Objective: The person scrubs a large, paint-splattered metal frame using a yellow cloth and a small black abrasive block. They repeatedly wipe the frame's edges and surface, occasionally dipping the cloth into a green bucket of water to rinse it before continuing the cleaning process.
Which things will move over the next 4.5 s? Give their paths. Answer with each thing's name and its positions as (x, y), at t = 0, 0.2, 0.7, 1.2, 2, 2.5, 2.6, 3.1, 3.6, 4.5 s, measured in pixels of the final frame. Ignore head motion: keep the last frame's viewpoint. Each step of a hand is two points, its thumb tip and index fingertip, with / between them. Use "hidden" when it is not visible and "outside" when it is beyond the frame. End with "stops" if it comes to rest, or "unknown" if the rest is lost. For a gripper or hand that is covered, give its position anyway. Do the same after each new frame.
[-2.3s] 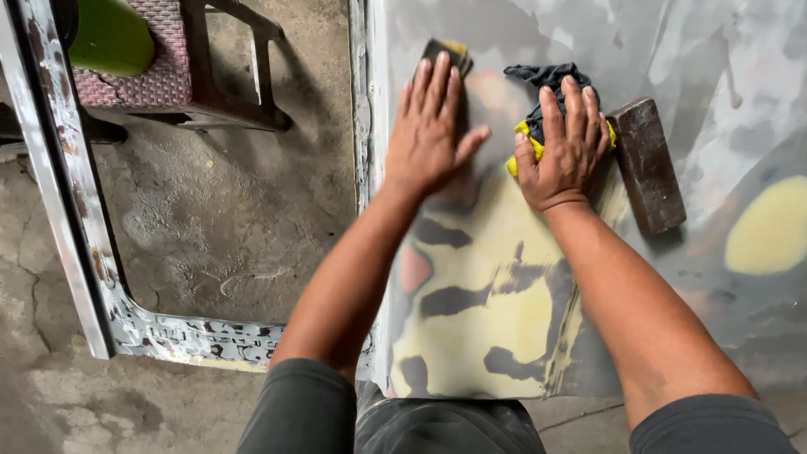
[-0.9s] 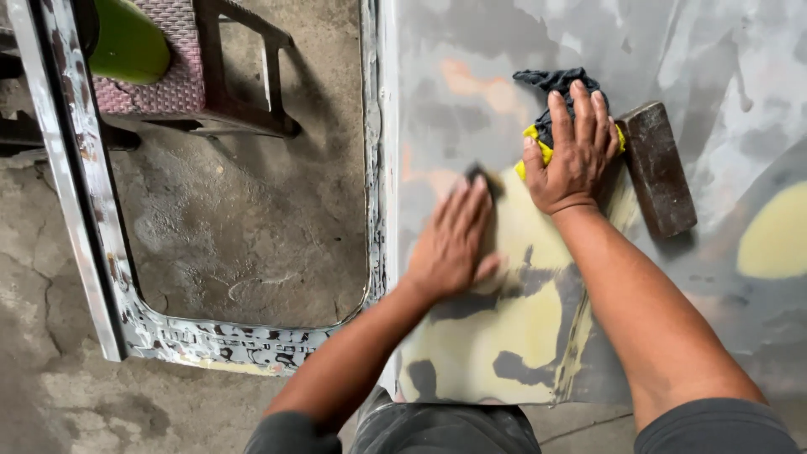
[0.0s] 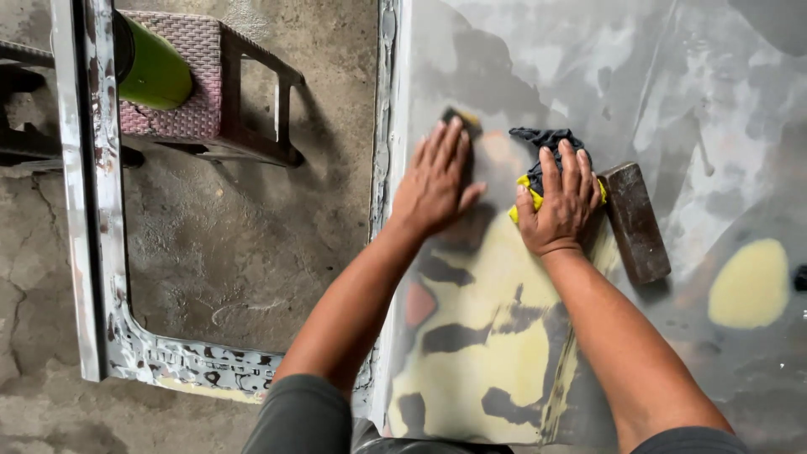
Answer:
small black abrasive block: (458, 129) (468, 150) (436, 111) (446, 102) (419, 312) (417, 322) (417, 327) (425, 260) (462, 228) (467, 146)
yellow and dark grey cloth: (554, 172) (554, 170) (549, 172) (553, 173) (458, 86) (453, 282) (485, 296) (572, 203) stops
left hand: (485, 194)/(464, 142) (500, 215)/(472, 159) (483, 174)/(453, 123) (478, 168)/(458, 117) (447, 360)/(426, 315) (439, 373)/(423, 326) (437, 381)/(423, 333) (459, 322)/(435, 270) (489, 290)/(466, 238) (491, 204)/(471, 157)
right hand: (520, 188)/(545, 149) (520, 188)/(545, 149) (517, 188)/(542, 149) (519, 192)/(544, 152) (423, 112)/(423, 67) (441, 307)/(428, 279) (471, 321)/(460, 290) (539, 212)/(572, 178) stops

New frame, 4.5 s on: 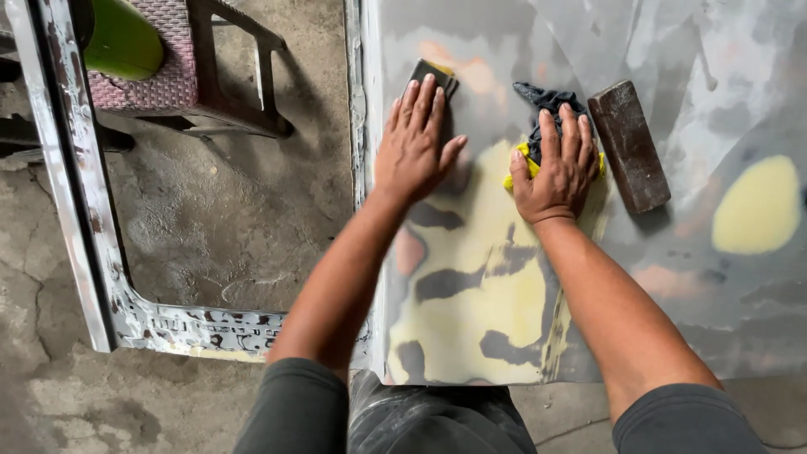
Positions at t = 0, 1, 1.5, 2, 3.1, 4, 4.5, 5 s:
small black abrasive block: (432, 82) (408, 58) (414, 50) (419, 62) (426, 53) (474, 153) (478, 199) (469, 234)
left hand: (464, 144)/(439, 94) (462, 120)/(421, 70) (463, 117)/(432, 65) (463, 130)/(432, 78) (470, 113)/(435, 64) (483, 217)/(470, 162) (485, 263)/(474, 209) (488, 295)/(474, 241)

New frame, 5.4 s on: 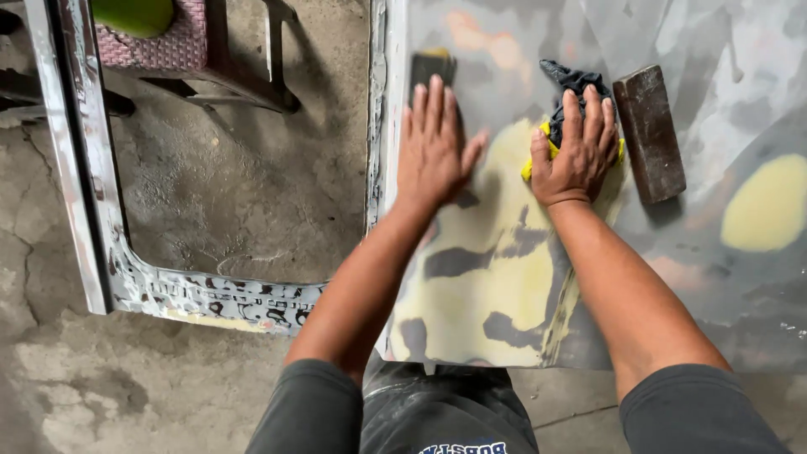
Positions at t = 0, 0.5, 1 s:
small black abrasive block: (432, 72) (428, 92) (414, 282)
yellow and dark grey cloth: (574, 113) (574, 115) (555, 161)
left hand: (482, 147)/(448, 97) (469, 162)/(443, 114) (458, 325)/(434, 287)
right hand: (535, 134)/(569, 94) (536, 134)/(570, 93) (515, 180)/(525, 140)

